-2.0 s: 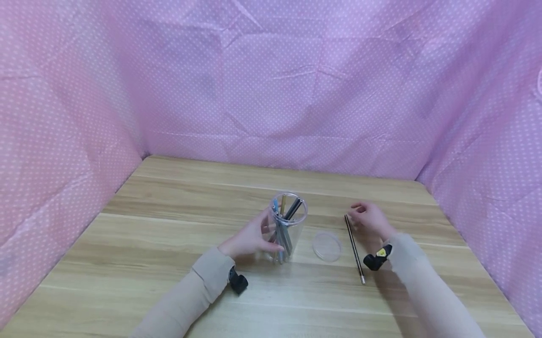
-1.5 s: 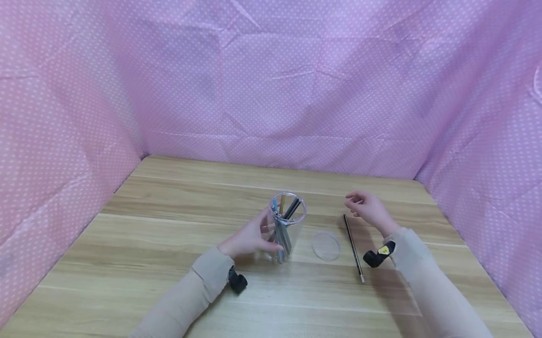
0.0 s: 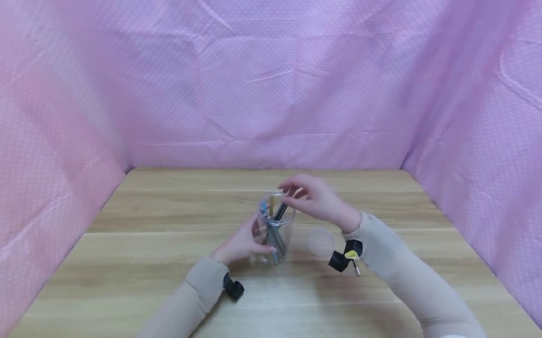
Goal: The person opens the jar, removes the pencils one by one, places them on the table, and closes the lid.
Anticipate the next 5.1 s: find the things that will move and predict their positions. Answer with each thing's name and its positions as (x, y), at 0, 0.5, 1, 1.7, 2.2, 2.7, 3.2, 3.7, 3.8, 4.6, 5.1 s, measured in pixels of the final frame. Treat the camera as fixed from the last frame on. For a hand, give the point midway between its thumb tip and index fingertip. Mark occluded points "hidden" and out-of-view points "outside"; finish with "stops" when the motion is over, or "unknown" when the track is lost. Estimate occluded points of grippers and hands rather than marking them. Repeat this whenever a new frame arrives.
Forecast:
yellow wooden pencil: (271, 210) (271, 210) (271, 210) (271, 212) (271, 212) (272, 215) (272, 220) (272, 223) (272, 223) (274, 201) (279, 190)
right hand: (279, 195) (275, 198) (272, 203) (270, 203) (270, 204) (273, 208) (270, 211) (271, 214) (270, 214) (282, 170) (293, 156)

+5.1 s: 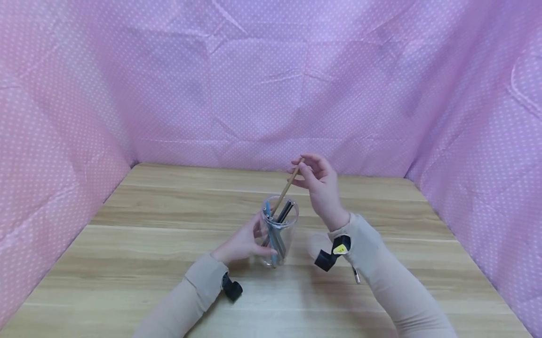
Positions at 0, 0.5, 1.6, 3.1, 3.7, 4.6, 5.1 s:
yellow wooden pencil: (284, 192) (295, 178) (318, 195) (362, 235) (364, 241) (359, 247) (358, 247)
right hand: (299, 160) (316, 148) (328, 158) (356, 198) (353, 208) (346, 218) (343, 219)

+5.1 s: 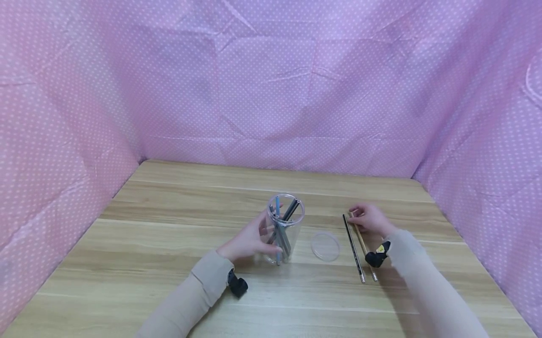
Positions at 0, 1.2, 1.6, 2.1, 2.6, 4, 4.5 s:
right hand: (348, 219) (348, 220) (348, 220) (349, 217) (349, 206) (311, 189) (295, 193)

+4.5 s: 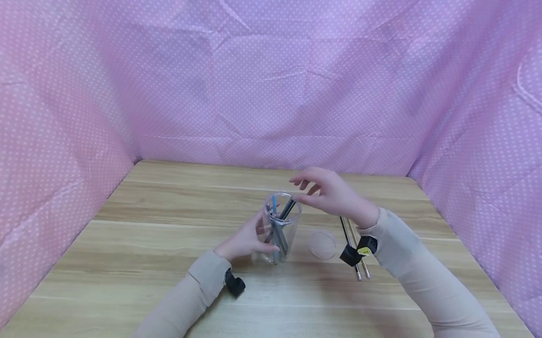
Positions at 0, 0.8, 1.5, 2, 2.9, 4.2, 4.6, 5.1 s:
light blue pencil: (274, 212) (274, 212) (275, 213) (276, 214) (277, 227) (284, 197) (292, 192) (295, 185)
right hand: (291, 192) (274, 205) (273, 207) (276, 209) (277, 213) (295, 167) (299, 158) (305, 151)

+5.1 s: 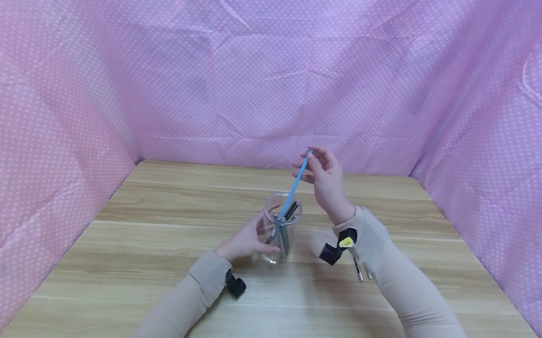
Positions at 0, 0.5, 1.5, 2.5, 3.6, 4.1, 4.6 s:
light blue pencil: (296, 185) (306, 178) (338, 207) (372, 239) (366, 240) (367, 242) (367, 244)
right hand: (306, 151) (329, 141) (343, 172) (360, 210) (353, 217) stops

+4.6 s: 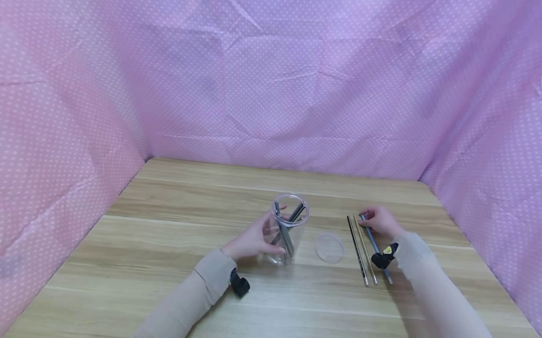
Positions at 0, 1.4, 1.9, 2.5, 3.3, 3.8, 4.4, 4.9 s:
right hand: (360, 223) (354, 207) (334, 208) (317, 210) (308, 198) (291, 201) (277, 212) (276, 216)

